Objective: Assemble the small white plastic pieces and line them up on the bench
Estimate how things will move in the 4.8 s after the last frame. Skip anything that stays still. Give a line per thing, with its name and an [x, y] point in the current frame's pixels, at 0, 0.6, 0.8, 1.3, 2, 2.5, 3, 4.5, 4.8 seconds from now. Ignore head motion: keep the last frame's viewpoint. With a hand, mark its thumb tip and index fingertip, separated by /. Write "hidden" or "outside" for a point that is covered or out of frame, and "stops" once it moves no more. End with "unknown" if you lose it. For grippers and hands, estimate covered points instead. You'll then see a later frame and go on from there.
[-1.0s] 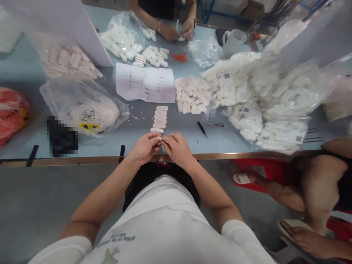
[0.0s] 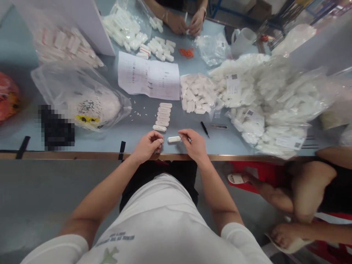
left hand: [163, 140]/[161, 139] [165, 144]/[164, 142] [166, 146]/[166, 144] [168, 146]/[170, 143] [167, 145]/[170, 142] [166, 141]/[164, 139] [164, 137]/[161, 136] [167, 144]/[170, 142] [167, 144]/[169, 142]
right hand: [182, 135]/[177, 134] [171, 140]/[172, 140] [171, 140]/[172, 139] [171, 141]/[174, 140] [173, 137]/[174, 137] [173, 134]/[173, 136] [165, 140]/[164, 140] [177, 140]/[175, 143] [179, 142]/[174, 140]

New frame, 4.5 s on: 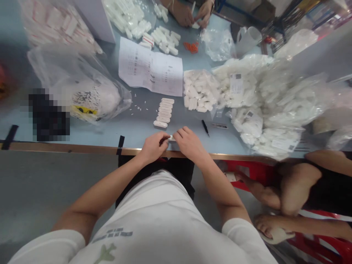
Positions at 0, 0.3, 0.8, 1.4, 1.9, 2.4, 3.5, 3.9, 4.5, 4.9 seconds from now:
right hand: [178, 137]/[175, 141] [180, 140]/[174, 136] [178, 139]/[174, 136] [174, 136]/[173, 137] [175, 137]/[174, 138] [176, 137]/[175, 138] [171, 140]/[169, 140] [171, 139]/[170, 139] [171, 140]/[168, 140] [178, 136]/[175, 137]

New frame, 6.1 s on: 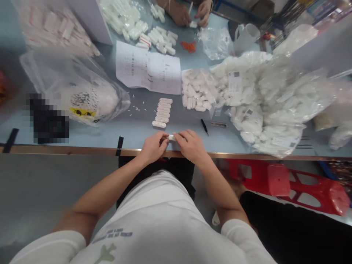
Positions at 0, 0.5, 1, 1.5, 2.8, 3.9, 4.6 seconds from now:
right hand: [178, 139]/[174, 135] [177, 140]/[173, 135] [171, 141]/[169, 142] [172, 141]/[171, 144] [179, 136]/[176, 138] unknown

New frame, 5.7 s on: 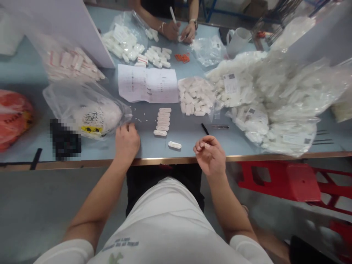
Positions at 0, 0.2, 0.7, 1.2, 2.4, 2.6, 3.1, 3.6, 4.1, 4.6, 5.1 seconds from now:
bunch of tiny white pins: [141, 118] [141, 118] [141, 118] hidden hidden hidden [138, 123] [137, 123] [137, 123] [137, 123] [139, 126]
left hand: [137, 131]/[137, 123] [130, 128]/[132, 118] [130, 119]/[138, 111] [145, 122]/[152, 116] [144, 119]/[147, 116] [143, 121]/[147, 119] [136, 124]/[140, 117] [130, 125]/[130, 112] [129, 122]/[137, 113] [131, 126]/[135, 118] [137, 127]/[144, 123]
right hand: [205, 145]/[206, 140] [207, 144]/[208, 140] [199, 141]/[200, 138] [198, 142]/[198, 139] stops

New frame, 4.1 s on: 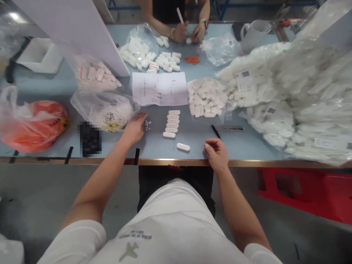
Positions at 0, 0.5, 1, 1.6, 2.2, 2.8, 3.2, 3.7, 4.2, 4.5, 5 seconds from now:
bunch of tiny white pins: [148, 125] [148, 125] [150, 127] hidden hidden [162, 142] [167, 144] [174, 148] hidden hidden hidden
left hand: [141, 124]/[149, 115] [143, 127]/[146, 120] [149, 128]/[155, 125] [146, 129]/[150, 129] [144, 126]/[147, 126] [166, 136]/[163, 137] [178, 144]/[176, 147] [175, 145]/[175, 147] [172, 142]/[171, 143] [176, 145]/[177, 144] [181, 148]/[181, 144]
right hand: [206, 144]/[206, 142] [205, 144]/[206, 142] [206, 145]/[206, 142] [206, 145]/[206, 142] [206, 144]/[206, 141] [191, 146]/[186, 144] [179, 147]/[176, 146] [185, 144]/[182, 145] [190, 145]/[187, 146] [188, 146]/[187, 147] [191, 147]/[186, 142]

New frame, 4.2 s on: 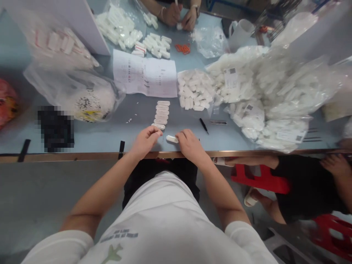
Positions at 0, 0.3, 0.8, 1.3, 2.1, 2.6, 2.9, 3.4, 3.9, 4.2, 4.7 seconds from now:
left hand: [161, 134]/[160, 136] [165, 137]/[166, 137] [170, 141]/[170, 137] [167, 139]/[166, 133] [154, 125]/[166, 130] [155, 125]/[167, 130] [162, 127]/[163, 129] [165, 134]/[165, 133] [167, 137]/[169, 135] [165, 130]/[165, 131] [158, 124]/[166, 127]
right hand: [180, 138]/[176, 139] [177, 139]/[176, 140] [180, 140]/[175, 135] [177, 142]/[173, 137] [163, 145]/[163, 144] [166, 143]/[165, 144] [178, 136]/[174, 137] [177, 136]/[175, 138] [176, 140]/[174, 136] [176, 142]/[174, 138] [165, 144]/[161, 142]

